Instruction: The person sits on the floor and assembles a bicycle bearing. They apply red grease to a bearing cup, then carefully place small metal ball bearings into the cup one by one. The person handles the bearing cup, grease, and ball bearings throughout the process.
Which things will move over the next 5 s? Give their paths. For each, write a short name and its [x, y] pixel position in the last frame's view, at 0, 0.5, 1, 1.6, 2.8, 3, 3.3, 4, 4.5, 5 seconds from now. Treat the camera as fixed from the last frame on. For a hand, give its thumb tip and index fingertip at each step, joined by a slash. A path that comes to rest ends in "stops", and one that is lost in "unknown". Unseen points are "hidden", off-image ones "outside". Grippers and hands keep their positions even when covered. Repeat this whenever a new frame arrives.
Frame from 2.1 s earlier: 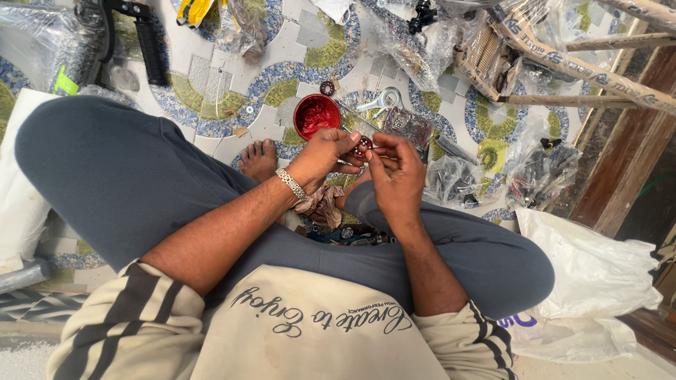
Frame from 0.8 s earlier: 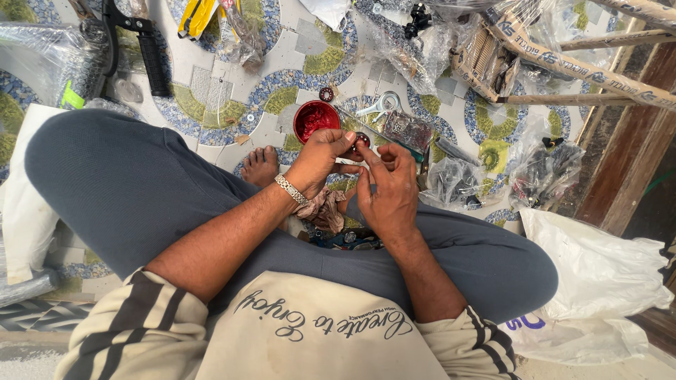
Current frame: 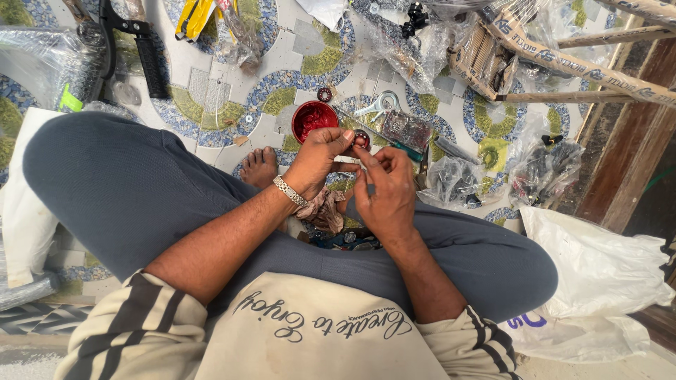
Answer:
right hand: [362, 173]/[358, 147] [361, 177]/[354, 152] [372, 170]/[365, 147] [377, 166]/[368, 142] [360, 182]/[358, 145] [356, 184]/[358, 144] [358, 186]/[356, 144] [365, 179]/[361, 147] [360, 169]/[385, 141] [358, 168]/[391, 137]

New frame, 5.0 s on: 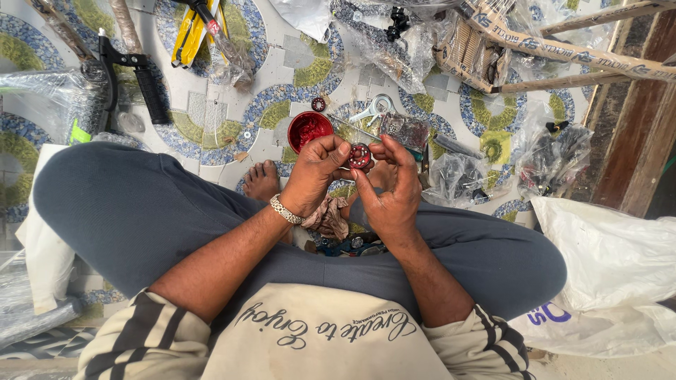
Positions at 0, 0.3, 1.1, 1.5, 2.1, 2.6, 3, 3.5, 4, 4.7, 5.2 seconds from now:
black bearing cup with red grease and steel balls: [358, 156] [358, 158] [359, 157] [359, 156] [309, 114] [307, 102] [316, 101] [310, 98] [287, 100] [348, 126] [354, 128]
left hand: [345, 145]/[352, 153] [344, 146]/[350, 154] [345, 145]/[351, 154] [346, 145]/[351, 154] [302, 124]/[309, 117] [284, 112]/[315, 108] [298, 112]/[321, 110] [290, 104]/[315, 107] [269, 109]/[287, 106] [337, 128]/[350, 127] [342, 127]/[352, 129]
right hand: [354, 172]/[384, 139] [354, 173]/[383, 140] [355, 173]/[384, 138] [354, 172]/[385, 138] [319, 143]/[331, 112] [200, 96]/[198, 88] [209, 100]/[211, 92] [190, 98]/[190, 88] [308, 72]/[305, 65] [358, 138]/[356, 127] [369, 133]/[372, 124]

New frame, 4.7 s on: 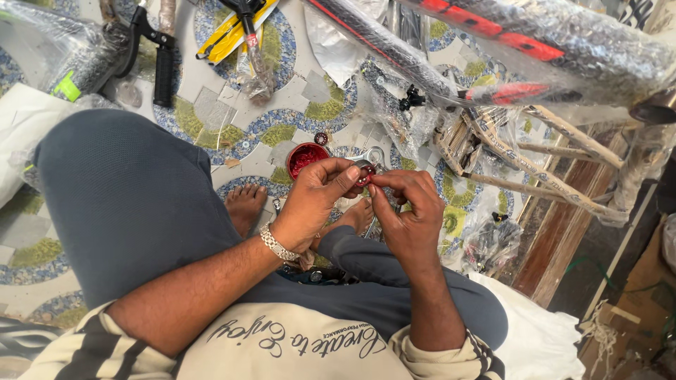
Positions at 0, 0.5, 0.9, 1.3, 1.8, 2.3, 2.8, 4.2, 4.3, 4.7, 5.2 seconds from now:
black bearing cup with red grease and steel balls: [362, 173] [363, 176] [363, 182] [363, 178] [363, 177] [432, 180] [416, 197] [316, 110] [313, 109] stops
silver two-armed metal bracket with ring: [374, 157] [374, 157] [374, 157] [374, 157] [374, 157] [374, 157] [374, 157] [374, 157] [374, 157] [367, 154] [356, 159]
left hand: [354, 172]/[362, 174] [355, 172]/[360, 175] [359, 181]/[362, 181] [352, 172]/[357, 177] [345, 165]/[354, 166] [352, 167]/[350, 152] outside [341, 155]/[352, 118] [343, 159]/[356, 122] [345, 163]/[361, 127] [349, 178]/[365, 139]
right hand: [373, 187]/[376, 178] [375, 184]/[380, 177] [369, 185]/[374, 173] [360, 200]/[373, 168] [361, 194]/[369, 169] [426, 197]/[438, 172] [409, 210]/[425, 195] [313, 107]/[322, 91] [311, 107]/[316, 91] [356, 152]/[355, 139] [350, 163]/[355, 144]

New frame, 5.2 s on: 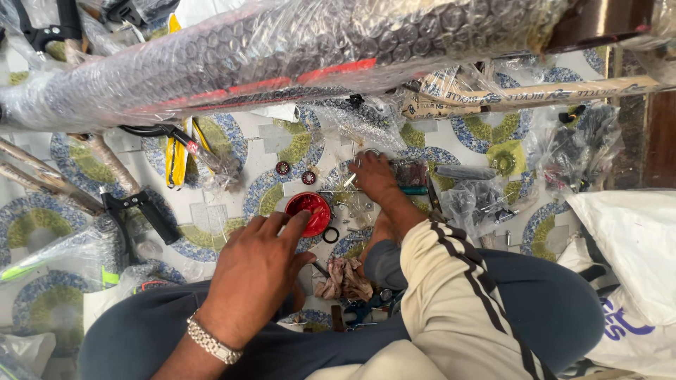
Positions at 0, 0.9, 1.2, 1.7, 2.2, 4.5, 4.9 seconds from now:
silver two-armed metal bracket with ring: [362, 164] [356, 172] [361, 163] [358, 180] [367, 174] hidden [375, 230]
left hand: [311, 261]/[306, 210] [321, 257]/[317, 208] [324, 249]/[317, 203] [312, 223]/[302, 192] [359, 199]/[356, 179] [242, 268]/[245, 237] [372, 282]/[384, 239]
right hand: [353, 180]/[347, 158] [360, 182]/[355, 149] [359, 172]/[366, 136] [364, 191]/[359, 158] [365, 185]/[378, 147] [317, 305]/[318, 289] [399, 286]/[408, 265]

